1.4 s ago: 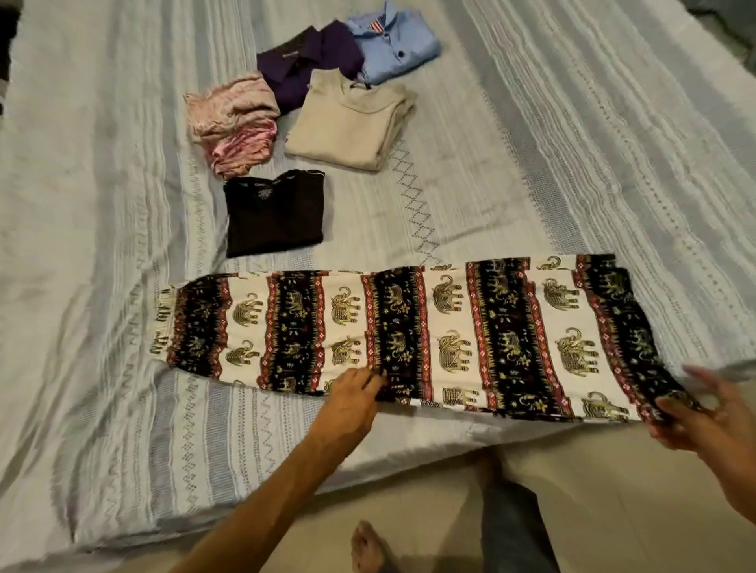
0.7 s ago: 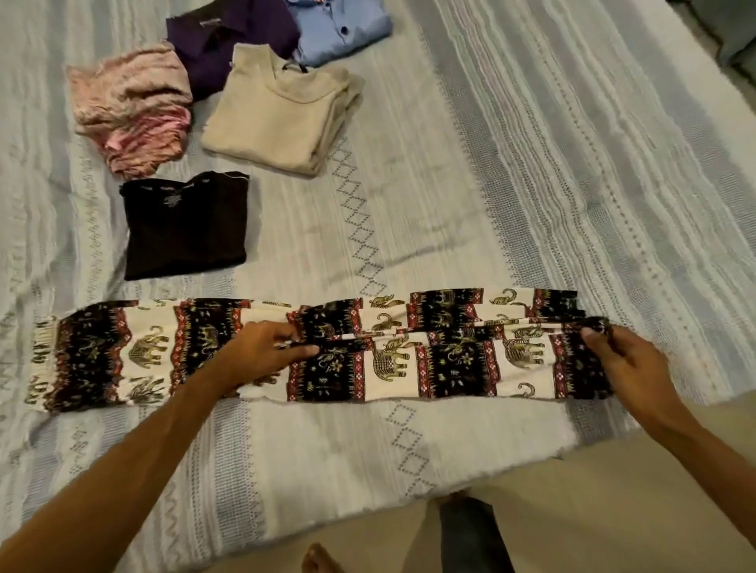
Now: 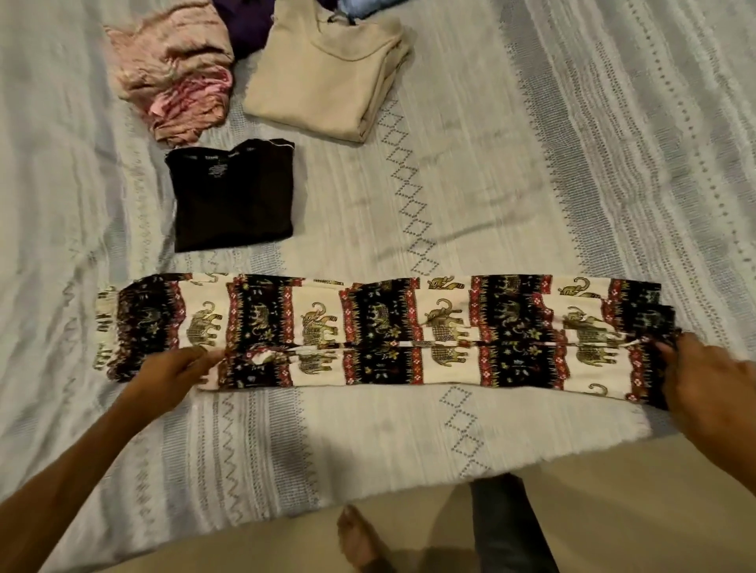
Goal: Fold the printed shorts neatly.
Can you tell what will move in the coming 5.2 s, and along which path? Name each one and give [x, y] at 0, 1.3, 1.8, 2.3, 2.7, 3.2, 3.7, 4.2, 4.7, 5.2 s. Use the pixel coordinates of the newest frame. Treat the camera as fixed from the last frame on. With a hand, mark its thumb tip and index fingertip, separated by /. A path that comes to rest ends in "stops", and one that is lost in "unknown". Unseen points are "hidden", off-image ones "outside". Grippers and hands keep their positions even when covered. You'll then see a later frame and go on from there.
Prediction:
elephant-print shorts: [390, 333] [179, 322] [94, 329] [225, 328] [176, 329] [192, 327] [184, 332] [183, 335] [78, 327] [11, 331]
left hand: [217, 352]/[209, 369] [202, 354]/[195, 311] [124, 353]/[124, 307] [176, 297]/[182, 259] [221, 360]/[226, 300] [201, 352]/[204, 310] [189, 382]/[217, 349] [223, 331]/[215, 289] [141, 349]/[135, 303] [62, 308]/[100, 314]
right hand: [671, 356]/[687, 367] [174, 308]/[191, 303] [98, 319]/[116, 310] [297, 323]/[347, 334] [293, 345]/[333, 309] [342, 367]/[339, 322] [345, 378]/[334, 326] [316, 320]/[331, 319] [87, 332]/[108, 303] [54, 312]/[65, 306]

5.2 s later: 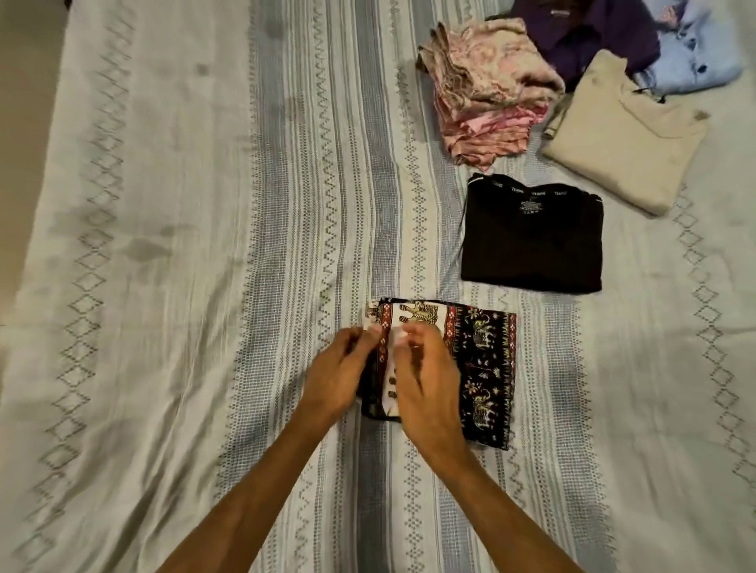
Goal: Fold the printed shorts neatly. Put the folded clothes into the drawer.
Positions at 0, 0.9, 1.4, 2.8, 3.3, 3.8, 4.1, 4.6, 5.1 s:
elephant-print shorts: [446, 369] [520, 381] [601, 391] [557, 349] [555, 369] [523, 331] stops
left hand: [378, 326]/[376, 334] outside/[729, 434] outside [668, 436]/[618, 408] [618, 479]/[591, 475] outside outside outside outside
right hand: [403, 336]/[400, 329] [653, 417]/[636, 405] outside [703, 440]/[691, 450] [687, 503]/[669, 507] outside outside outside outside

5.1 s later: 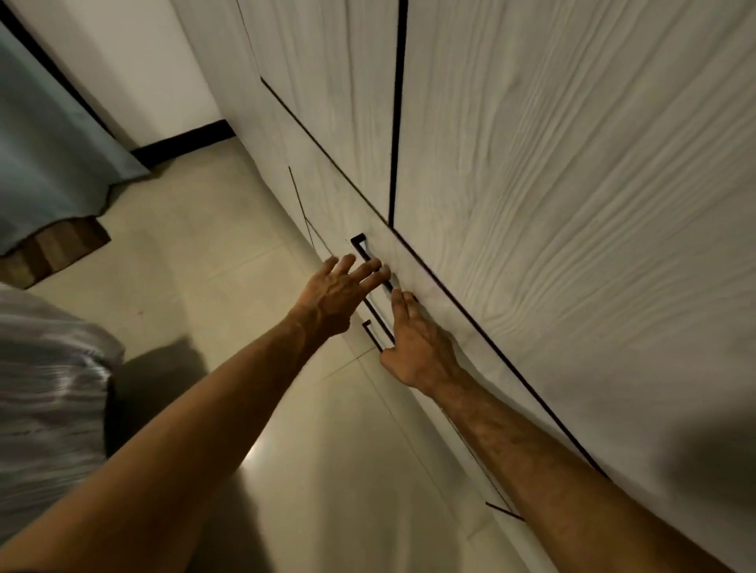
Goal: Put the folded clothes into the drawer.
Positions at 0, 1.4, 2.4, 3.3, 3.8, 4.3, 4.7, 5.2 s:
elephant-print shorts: outside outside outside [329, 384] [490, 442] [496, 460] hidden hidden
white drawer with black handle: [384, 269] [283, 378] stops
left hand: [344, 310]/[386, 262] outside outside [273, 401]/[275, 367] [481, 418]/[475, 395] [285, 433]/[272, 380] outside unknown
right hand: [382, 346]/[401, 283] outside outside [342, 422]/[352, 384] [520, 449]/[548, 460] [396, 435]/[412, 403] outside unknown

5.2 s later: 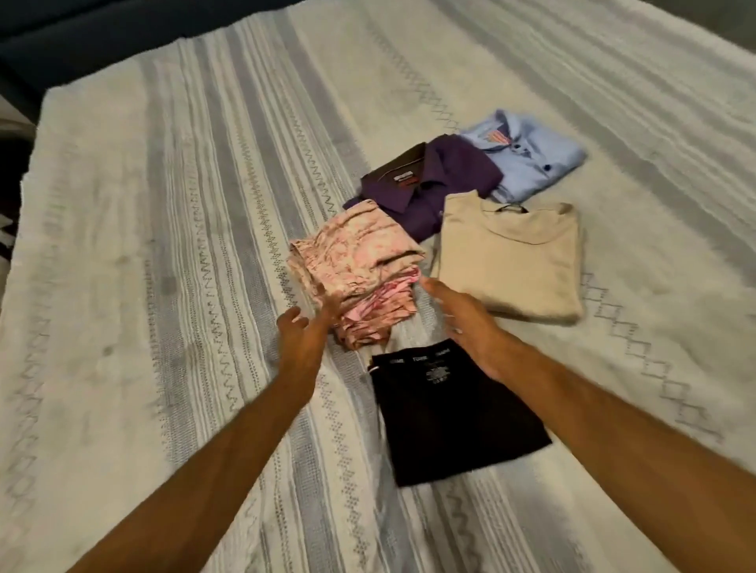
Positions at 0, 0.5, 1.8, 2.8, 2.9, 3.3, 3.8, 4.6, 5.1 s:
left hand: [339, 292]/[311, 312] [353, 275]/[341, 288] unknown
right hand: [420, 278]/[427, 288] [368, 270]/[374, 279] unknown

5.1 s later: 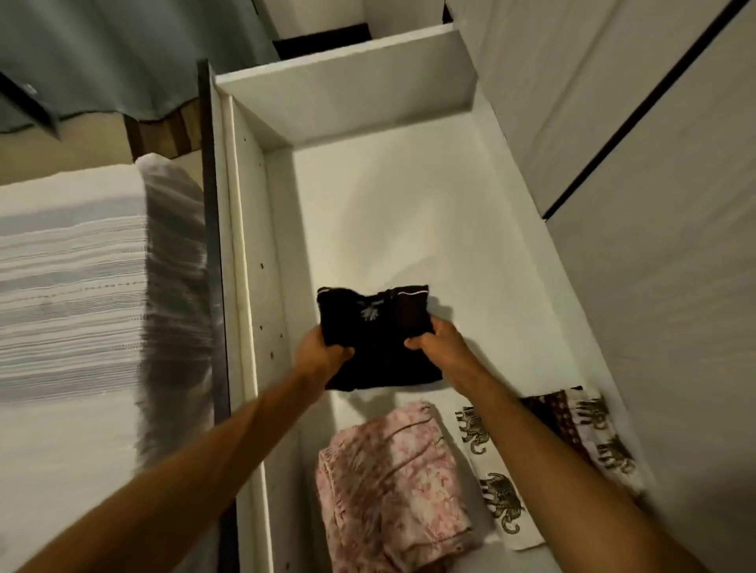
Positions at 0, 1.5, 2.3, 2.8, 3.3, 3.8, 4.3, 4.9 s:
black top: [378, 338] hidden hidden [338, 377] [338, 377] [338, 377] hidden hidden
beige top: hidden outside outside [215, 245] [482, 328] [427, 327] hidden hidden
left hand: [355, 353]/[344, 337] outside outside [246, 283]/[232, 250] [465, 368]/[448, 344] [253, 242]/[214, 195] outside outside
right hand: [408, 348]/[406, 322] outside outside [317, 231]/[310, 186] [535, 332]/[529, 320] [325, 236]/[328, 210] outside outside

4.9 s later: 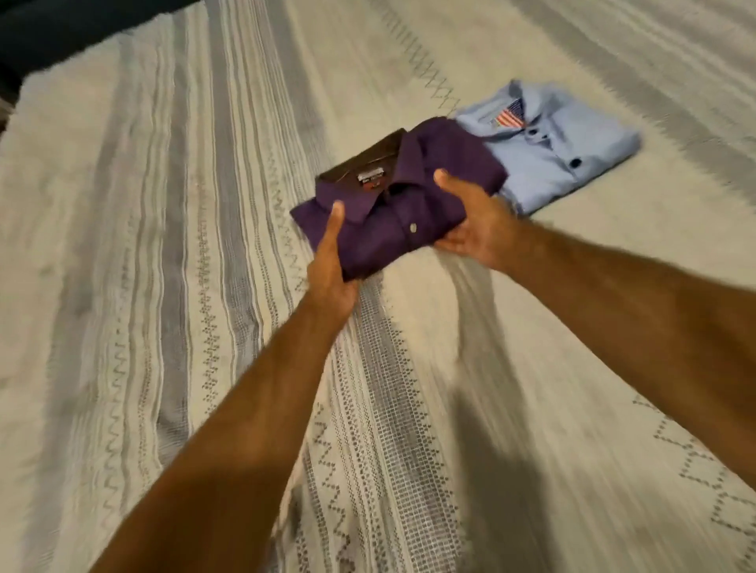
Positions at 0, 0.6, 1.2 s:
purple collared shirt: [399, 198] [501, 424] outside
left hand: [352, 210]/[355, 218] [432, 462]/[409, 425] outside
right hand: [433, 177]/[434, 190] [568, 496]/[556, 472] outside

